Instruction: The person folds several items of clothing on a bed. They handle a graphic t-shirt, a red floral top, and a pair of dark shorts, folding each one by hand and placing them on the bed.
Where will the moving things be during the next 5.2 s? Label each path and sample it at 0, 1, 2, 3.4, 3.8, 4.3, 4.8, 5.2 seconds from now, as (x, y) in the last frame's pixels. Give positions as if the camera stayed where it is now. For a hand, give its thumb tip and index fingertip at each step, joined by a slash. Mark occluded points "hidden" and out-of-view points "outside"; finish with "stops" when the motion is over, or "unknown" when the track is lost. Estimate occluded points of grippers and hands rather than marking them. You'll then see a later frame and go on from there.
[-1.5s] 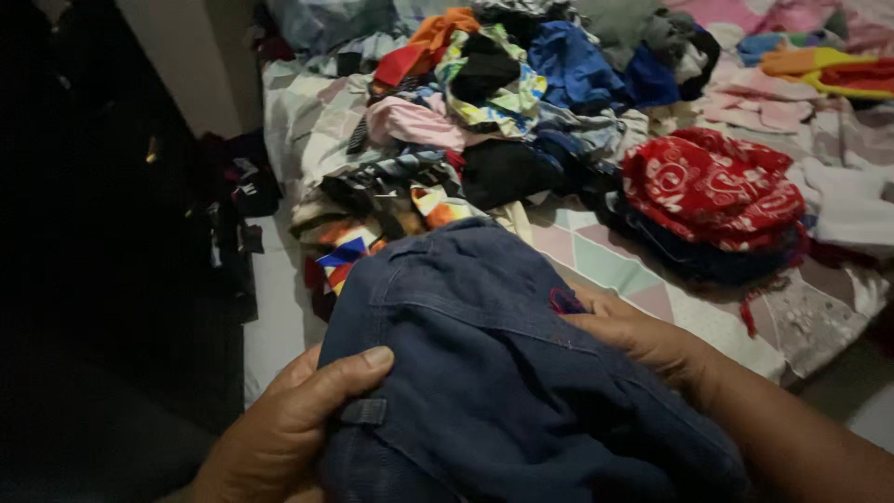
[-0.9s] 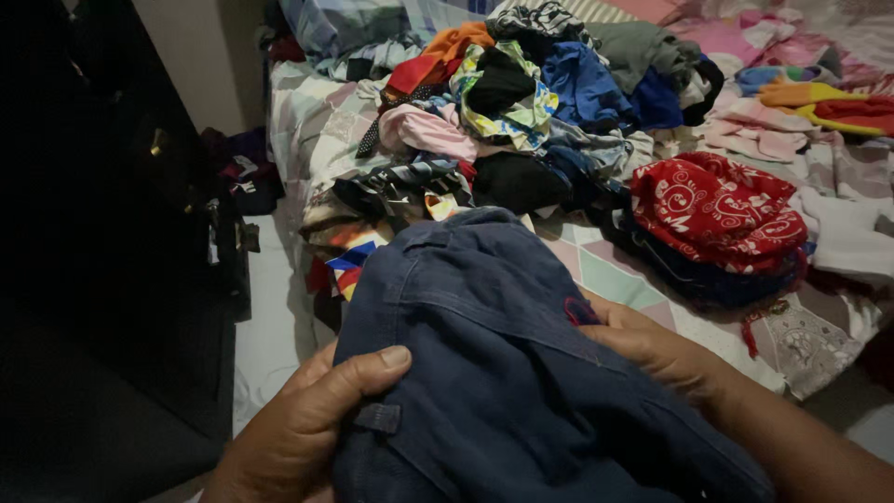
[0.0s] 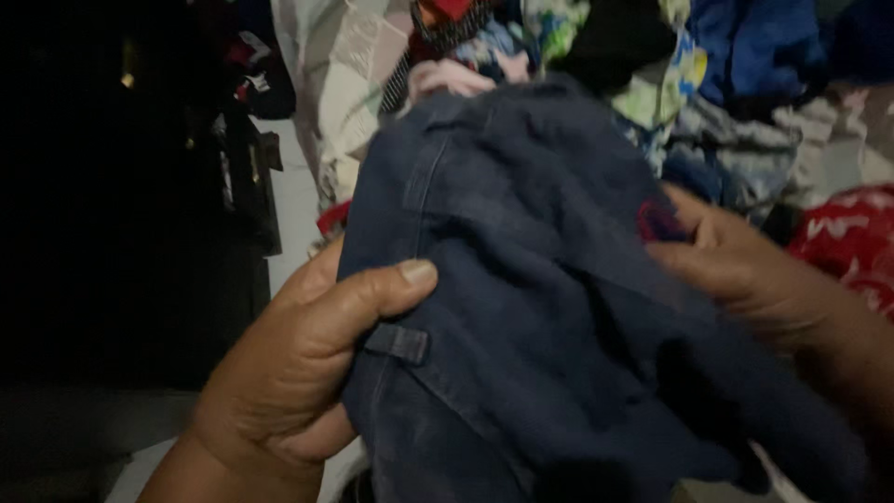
dark blue denim shorts: (538, 300) (403, 199) (373, 105) (379, 124) stops
floral shorts with black trim: (622, 56) (622, 56) (622, 56) (587, 102) (577, 141) (681, 208) outside outside
left hand: (413, 269)/(453, 224) (329, 165)/(337, 158) (338, 108)/(313, 97) (504, 213)/(493, 207) (495, 183)/(529, 192) (680, 191)/(689, 171) outside outside/(557, 486)
right hand: (637, 247)/(626, 196) (534, 214)/(500, 257) (417, 98)/(420, 109) (596, 151)/(605, 135) (568, 251)/(564, 245) (704, 306)/(680, 298) outside/(682, 496) outside

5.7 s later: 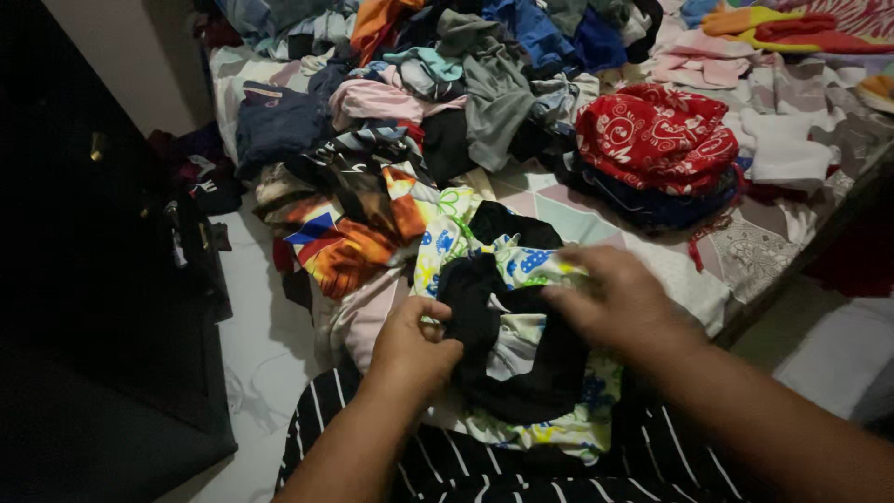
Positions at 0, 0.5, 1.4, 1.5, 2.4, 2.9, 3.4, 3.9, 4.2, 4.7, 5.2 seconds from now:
floral shorts with black trim: (514, 328) (499, 339) (516, 345) (513, 356) (505, 304) (588, 290) (596, 331) (570, 304) (520, 297) (604, 395) (555, 334)
left hand: (456, 347)/(448, 315) (403, 345)/(414, 331) (414, 255)/(423, 243) (402, 262)/(416, 249) (401, 271)/(385, 242) (445, 253)/(440, 249) (511, 339)/(546, 274) (591, 151)/(600, 139) (526, 209)/(532, 113) (515, 371)/(722, 291) (514, 247)/(648, 184)
right hand: (555, 297)/(564, 259) (571, 306)/(560, 289) (559, 306)/(546, 301) (569, 312)/(549, 311) (633, 283)/(636, 249) (726, 150)/(726, 141) (683, 218)/(678, 210) (598, 243)/(585, 188) (596, 292)/(571, 270) (647, 196)/(578, 198) (701, 299)/(590, 264)

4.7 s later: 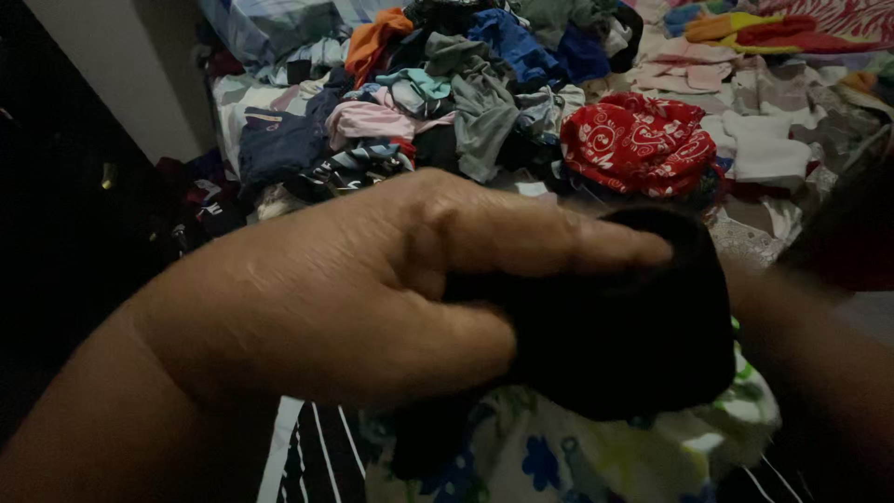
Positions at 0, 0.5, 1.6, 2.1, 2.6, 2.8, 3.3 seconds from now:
floral shorts with black trim: (580, 384) (534, 330) (537, 128) (518, 319) (525, 322) (526, 322) (546, 278)
left hand: (480, 353)/(655, 270) (478, 244)/(594, 182) (456, 123)/(482, 75) (484, 394)/(496, 355) (514, 389)/(520, 365) (510, 385)/(516, 362) (599, 319)/(591, 306)
right hand: (600, 194)/(544, 201) (654, 285)/(558, 261) (590, 141)/(581, 107) (614, 399)/(546, 351) (637, 400)/(585, 352) (627, 391)/(590, 346) (649, 306)/(617, 335)

